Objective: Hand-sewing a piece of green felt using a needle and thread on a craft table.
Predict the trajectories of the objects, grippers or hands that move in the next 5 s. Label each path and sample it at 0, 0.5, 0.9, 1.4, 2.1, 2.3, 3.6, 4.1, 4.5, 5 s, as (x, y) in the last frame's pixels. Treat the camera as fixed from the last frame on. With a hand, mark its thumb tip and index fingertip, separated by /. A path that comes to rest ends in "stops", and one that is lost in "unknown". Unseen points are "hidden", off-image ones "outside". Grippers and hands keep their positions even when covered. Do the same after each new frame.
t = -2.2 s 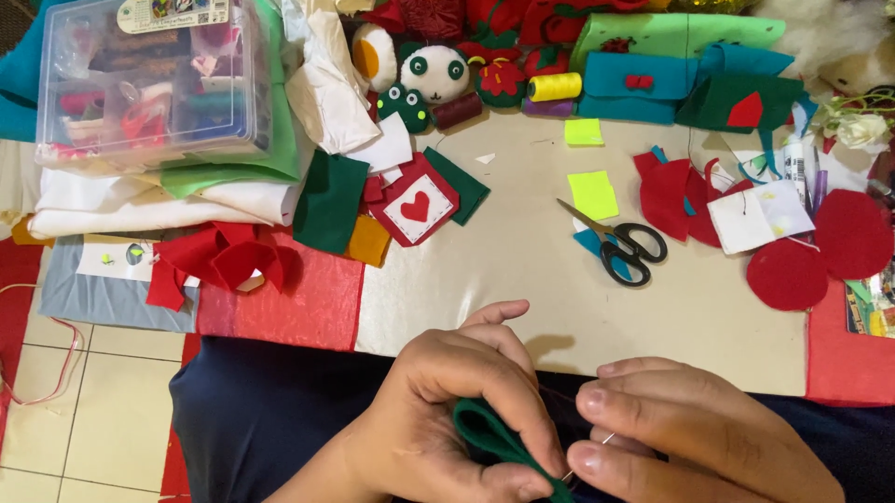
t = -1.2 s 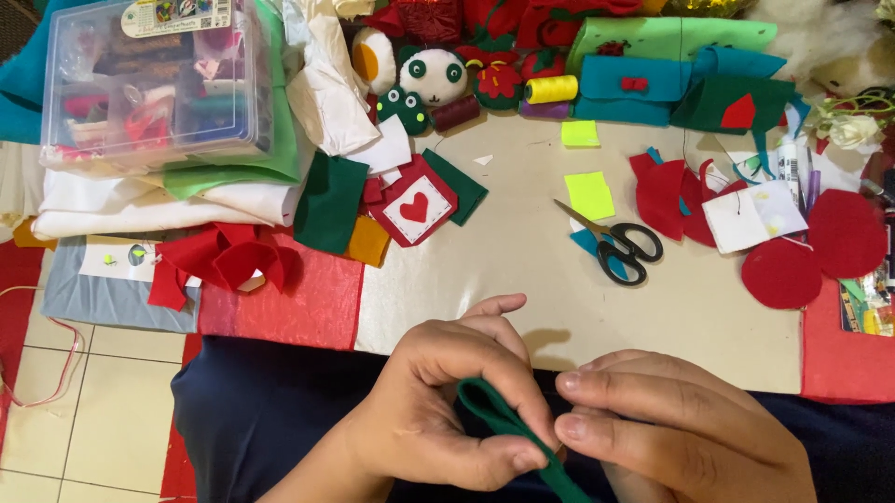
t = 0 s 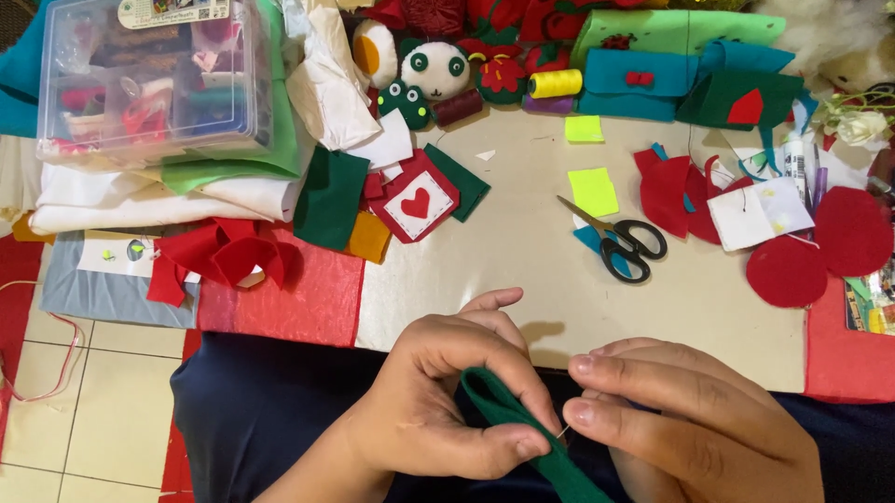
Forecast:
folded dark green felt piece: (529, 430) (537, 429) (560, 426) (557, 410) (555, 406) (548, 396) (526, 314) (522, 311) stops
sewing needle with dark thread: (565, 429) (566, 417) (577, 374) (566, 366) (551, 357) (547, 354) hidden hidden hidden (563, 394)
left hand: (546, 450)/(540, 422) (545, 441)/(540, 412) (548, 415)/(537, 394) (539, 391)/(527, 374) (538, 387)/(525, 373) (535, 384)/(520, 370) (518, 312)/(510, 322) (512, 308)/(507, 315) (509, 303)/(504, 312) (518, 333)/(523, 322)
right hand: (624, 440)/(575, 411) (619, 456)/(565, 396) (584, 413)/(560, 380) (569, 389)/(555, 357) (557, 396)/(555, 349) (563, 393)/(568, 334) unknown

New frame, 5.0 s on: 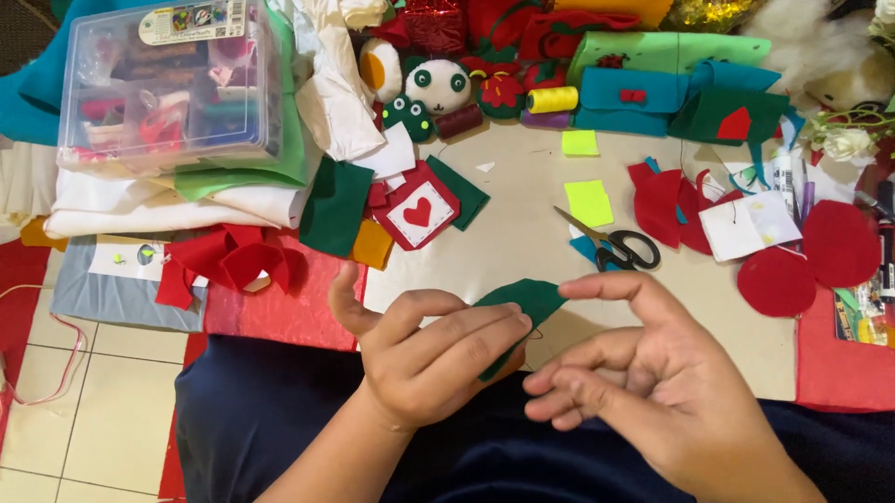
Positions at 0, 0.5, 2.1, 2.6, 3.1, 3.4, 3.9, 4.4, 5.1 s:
folded dark green felt piece: (522, 305) (532, 307) (532, 297) (543, 302) (557, 381) (534, 387) (567, 414) (584, 400) (538, 337)
sewing needle with dark thread: (559, 391) (579, 319) hidden hidden hidden (577, 391) (575, 380) (604, 361) (542, 302)
left hand: (516, 329)/(521, 320) (530, 340)/(525, 329) (525, 301)/(523, 310) (523, 301)/(523, 326) (556, 380)/(545, 371) (560, 403)/(547, 383) (564, 413)/(553, 390) (538, 369)/(571, 354) (530, 315)/(531, 298)
right hand: (563, 373)/(563, 304) (591, 318)/(578, 307) unknown

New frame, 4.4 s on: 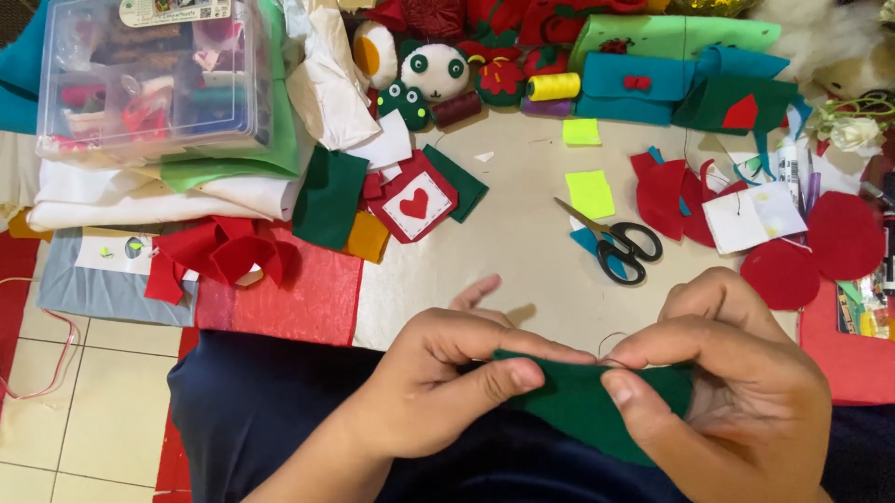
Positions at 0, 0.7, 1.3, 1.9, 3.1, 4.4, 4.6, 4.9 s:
folded dark green felt piece: (587, 402) (538, 336) (576, 295) (609, 397) (617, 433) (612, 432) (611, 434) (608, 450)
sewing needle with dark thread: (607, 361) (544, 300) (677, 274) (681, 377) (704, 435) (698, 438) (693, 445) (677, 434)
left hand: (540, 371)/(574, 355) (531, 313)/(532, 294) (552, 253)/(562, 247) (660, 421)/(658, 398) (692, 478)/(688, 434) (683, 470)/(677, 435) (681, 474)/(676, 434) outside/(665, 445)
right hand: (616, 364)/(613, 353) (552, 311)/(551, 298) (705, 229)/(674, 228) (710, 357)/(689, 347) (746, 434)/(702, 410) (735, 454)/(690, 409) (735, 456)/(682, 418) (726, 426)/(680, 399)

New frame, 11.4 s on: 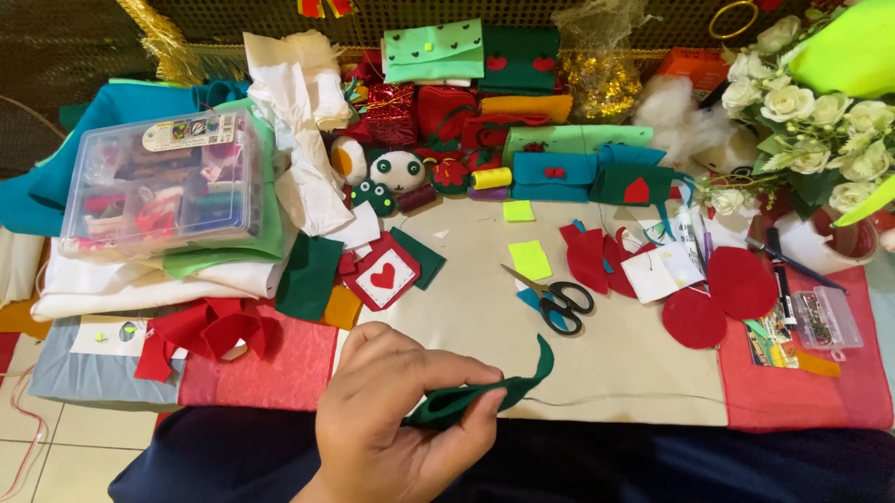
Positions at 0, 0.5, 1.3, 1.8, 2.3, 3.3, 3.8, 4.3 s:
folded dark green felt piece: (489, 394) (513, 415) (513, 415) (502, 420) (501, 419) (526, 397) (516, 388) (514, 373)
sewing needle with dark thread: hidden (552, 407) (540, 406) (538, 402) (537, 402) (521, 375) hidden hidden
left hand: (503, 389)/(487, 378) (525, 407)/(514, 401) (529, 408)/(519, 400) (530, 406)/(517, 399) (530, 408)/(518, 403) (521, 387)/(518, 397) (523, 383)/(506, 384) (525, 385)/(509, 384)
right hand: (838, 484)/(783, 475) (605, 401)/(556, 387) (578, 384)/(540, 387) (573, 391)/(540, 388) (566, 390)/(538, 386) (614, 412)/(595, 382) unknown

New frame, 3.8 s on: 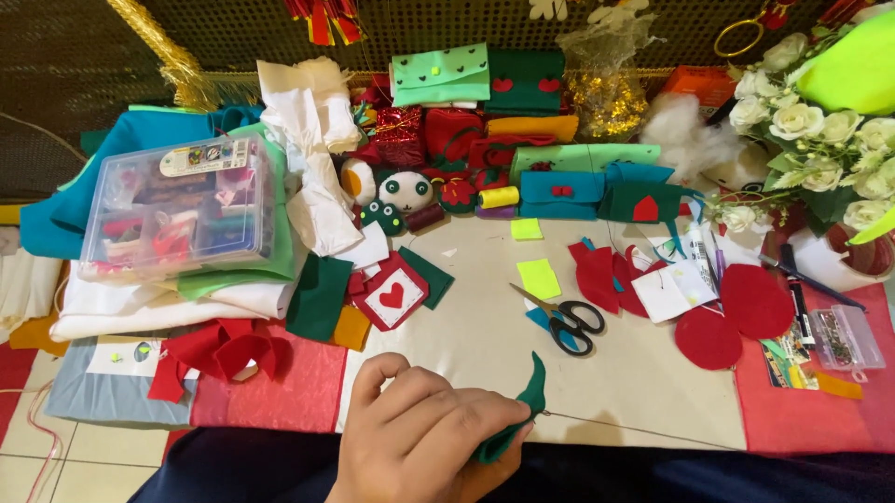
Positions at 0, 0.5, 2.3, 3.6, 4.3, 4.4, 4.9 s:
folded dark green felt piece: (520, 414) (518, 400) (534, 421) (548, 470) outside outside outside
sewing needle with dark thread: hidden hidden hidden (581, 459) outside outside (602, 489)
left hand: (527, 409)/(510, 410) (528, 412)/(513, 411) (533, 431)/(532, 446) (528, 469)/(580, 432) (564, 497)/(550, 482) (551, 481)/(546, 478) (506, 403)/(513, 411)

